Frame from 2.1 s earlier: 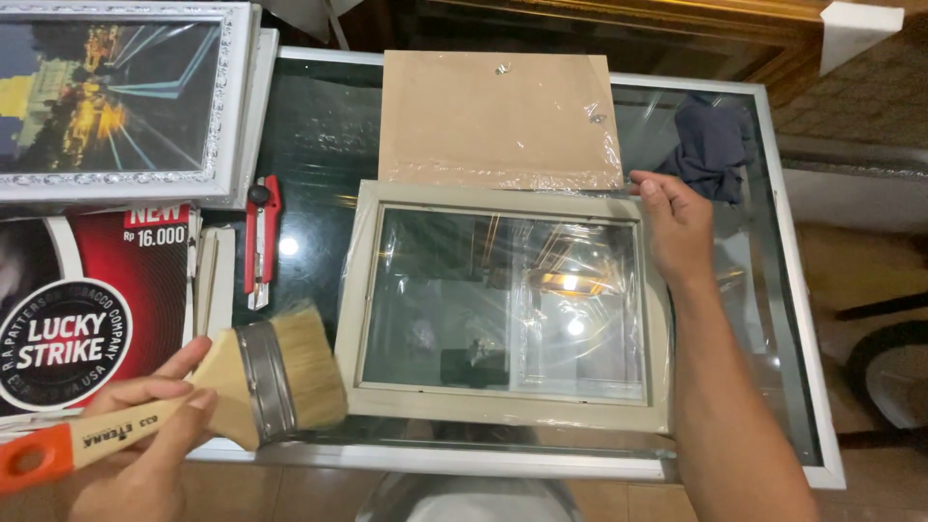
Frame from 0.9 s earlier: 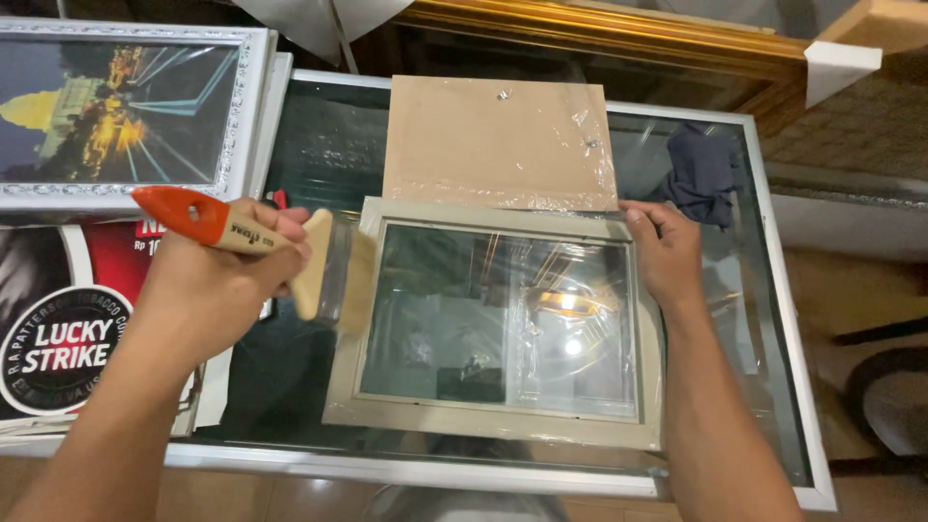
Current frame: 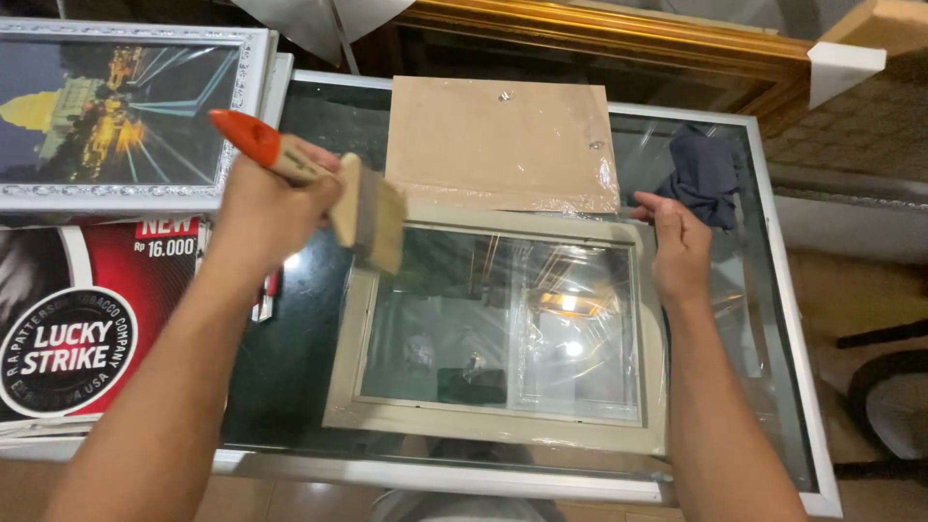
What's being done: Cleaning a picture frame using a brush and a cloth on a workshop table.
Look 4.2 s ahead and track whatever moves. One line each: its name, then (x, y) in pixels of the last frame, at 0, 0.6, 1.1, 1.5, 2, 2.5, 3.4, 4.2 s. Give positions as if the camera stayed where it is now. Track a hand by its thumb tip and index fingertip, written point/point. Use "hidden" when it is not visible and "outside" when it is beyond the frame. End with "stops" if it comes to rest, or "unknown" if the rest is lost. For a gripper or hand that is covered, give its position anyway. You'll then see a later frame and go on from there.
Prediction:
wide paintbrush with orange-tipped wooden handle: (322, 184) (376, 342) (458, 245) (472, 403) (524, 255) (552, 405) (641, 273) (652, 246)
left hand: (334, 186)/(337, 167) (362, 391)/(396, 372) (449, 281)/(478, 254) (465, 432)/(487, 431) (519, 273)/(552, 271) (535, 434)/(580, 436) (634, 289)/(670, 282) (651, 262)/(669, 262)
right hand: (663, 203)/(637, 196) (661, 207)/(638, 201) (662, 207)/(639, 202) (662, 209)/(639, 202) (661, 208)/(634, 204) (660, 209)/(639, 202) (694, 199)/(648, 197) (763, 216)/(686, 174)

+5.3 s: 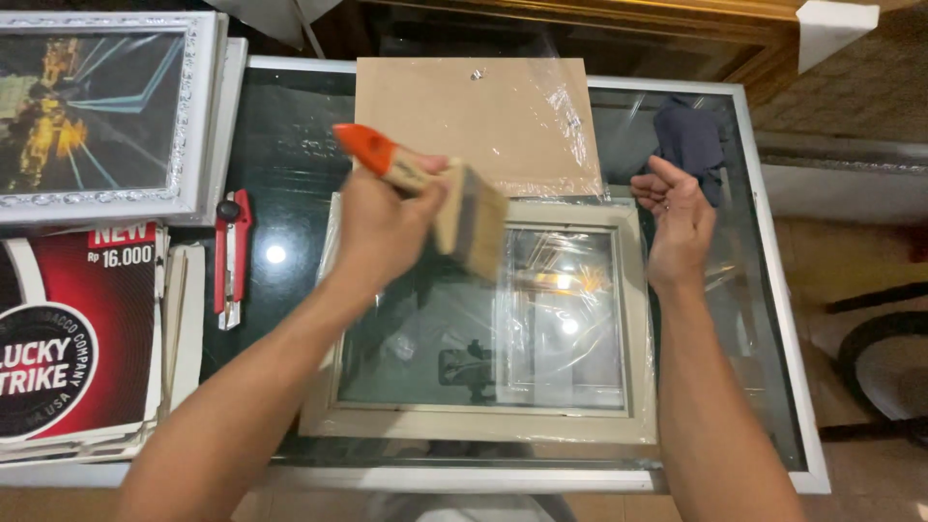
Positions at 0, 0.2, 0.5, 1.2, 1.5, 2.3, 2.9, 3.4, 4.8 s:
wide paintbrush with orange-tipped wooden handle: (431, 194) (246, 181) (393, 207) (281, 267) (334, 279) (228, 336) (310, 351) (388, 157) (505, 153)
left hand: (445, 189)/(433, 169) (260, 178)/(259, 154) (413, 195)/(401, 184) (301, 268)/(303, 251) (366, 289)/(356, 273) (257, 338)/(251, 332) (327, 378)/(311, 382) (402, 171)/(407, 147) (510, 165)/(517, 149)
right hand: (696, 181)/(656, 159) (686, 179)/(652, 160) (685, 178)/(649, 161) (691, 182)/(648, 165) (641, 187)/(625, 173) (583, 226)/(584, 207) (602, 229)/(587, 207) (597, 228)/(586, 204) (590, 228)/(580, 206)

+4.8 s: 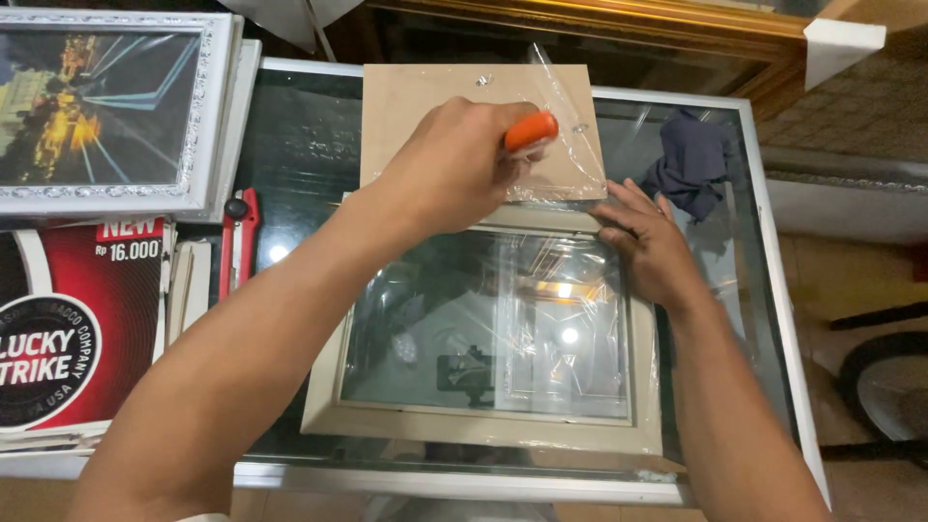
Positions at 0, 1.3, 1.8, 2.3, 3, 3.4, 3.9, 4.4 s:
wide paintbrush with orange-tipped wooden handle: (519, 157) (603, 318) (645, 274) (655, 160) (314, 187) (476, 242) (408, 264) (534, 356)
left hand: (524, 168)/(531, 153) (609, 340)/(606, 314) (654, 299)/(666, 293) (674, 169)/(691, 118) (331, 186)/(325, 170) (505, 233)/(492, 215) (424, 266)/(420, 256) (550, 365)/(546, 349)
right hand: (598, 233)/(589, 211) (593, 239)/(592, 217) (655, 211)/(610, 181) (736, 198)/(656, 168) (613, 225)/(608, 205) (632, 205)/(605, 208) (603, 228)/(605, 207) (608, 231)/(607, 210)

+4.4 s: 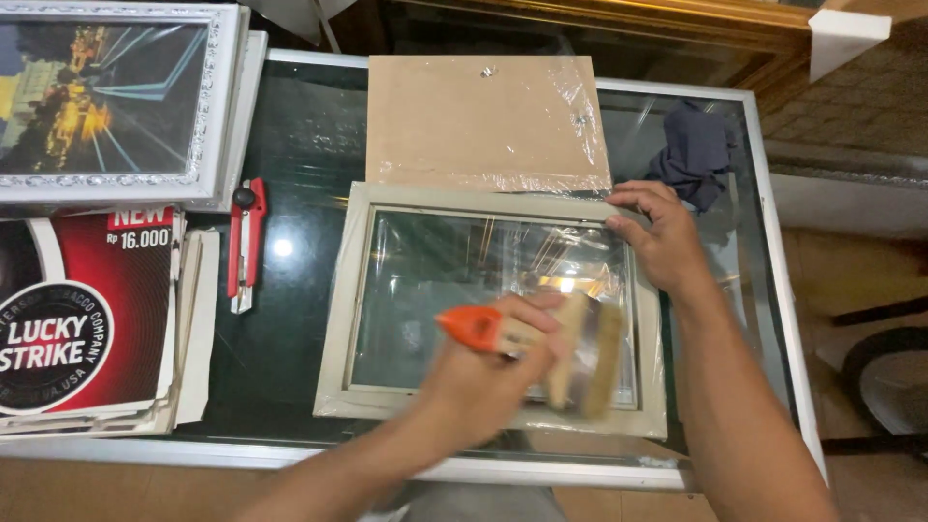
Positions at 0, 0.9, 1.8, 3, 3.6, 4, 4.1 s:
wide paintbrush with orange-tipped wooden handle: (539, 345) (370, 239) (492, 194) (610, 303) (649, 336) (635, 137) (628, 192)
left hand: (555, 354)/(551, 338) (374, 255)/(385, 239) (508, 221)/(510, 189) (626, 322)/(615, 298) (669, 356)/(650, 326) (640, 163)/(651, 140) (644, 211)/(641, 201)
right hand: (612, 226)/(611, 205) (613, 230)/(611, 210) (610, 224)/(611, 208) (610, 223)/(611, 209) (671, 187)/(637, 167) (723, 192)/(667, 161) (724, 189)/(673, 157)

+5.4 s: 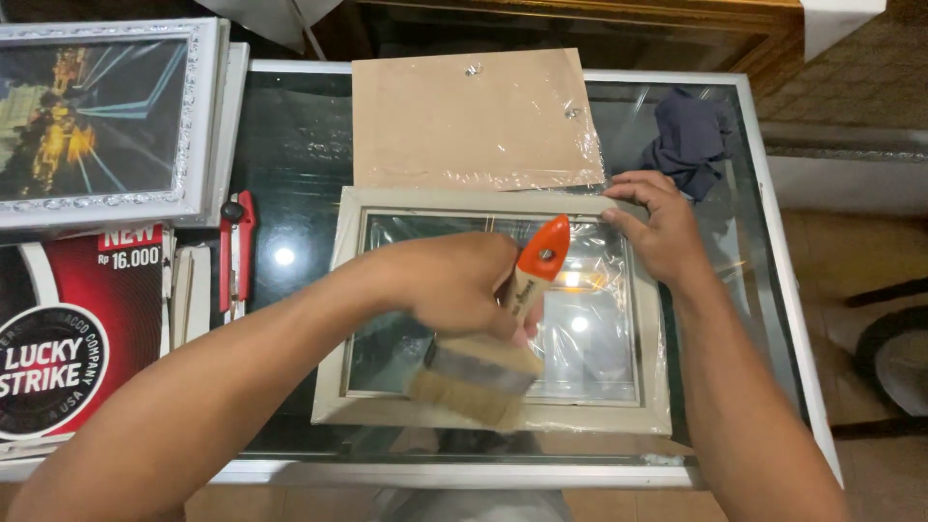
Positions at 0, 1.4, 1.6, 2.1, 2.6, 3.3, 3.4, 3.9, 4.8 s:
wide paintbrush with orange-tipped wooden handle: (505, 326) (415, 148) (413, 240) (313, 77) (423, 136) (511, 136) (545, 282) (587, 259) (635, 197)
left hand: (519, 344)/(524, 336) (416, 174)/(429, 158) (428, 252)/(430, 243) (340, 89)/(332, 68) (436, 138)/(443, 121) (533, 168)/(523, 145) (558, 301)/(548, 281) (603, 280)/(594, 263) (658, 213)/(635, 204)
right hand: (602, 217)/(604, 197) (610, 220)/(609, 201) (611, 220)/(610, 200) (611, 217)/(611, 198) (612, 220)/(612, 200) (604, 215)/(607, 198) (606, 214)/(608, 197) (609, 215)/(606, 197) (685, 174)/(633, 195)

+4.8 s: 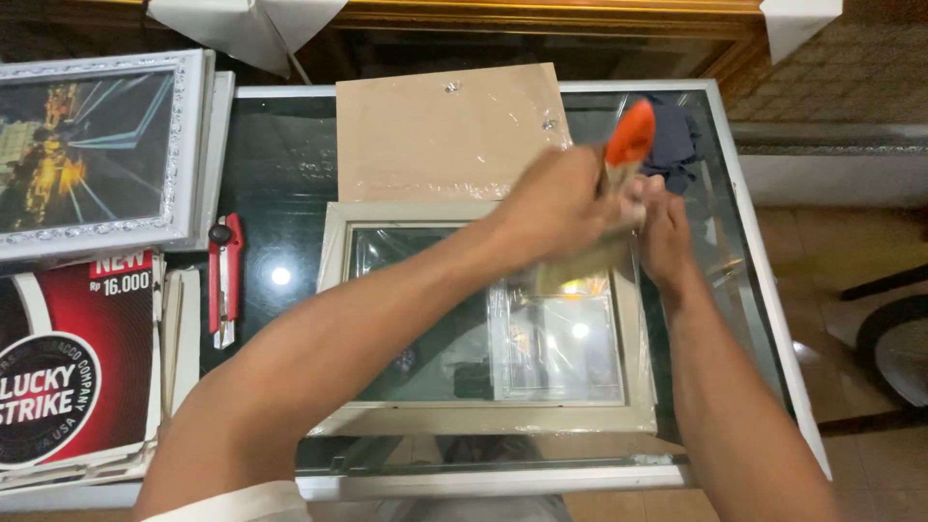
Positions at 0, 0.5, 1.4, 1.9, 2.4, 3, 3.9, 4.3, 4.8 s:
wide paintbrush with orange-tipped wooden handle: (606, 203) (455, 194) (494, 218) (386, 432) (463, 338) (493, 312) (565, 404) (543, 337) (620, 248)
left hand: (628, 217)/(608, 209) (466, 189)/(465, 175) (344, 174)/(348, 175) (346, 208)/(338, 214) (360, 214)/(340, 215) (359, 213)/(341, 216) (358, 206)/(342, 211) stops
right hand: (658, 179)/(611, 201) (648, 183)/(618, 166) (483, 264)/(472, 237) (401, 452)/(359, 417) (457, 331)/(424, 306) (522, 299)/(444, 283) (547, 428)/(509, 391) (529, 352)/(501, 317) (606, 270)/(589, 239)

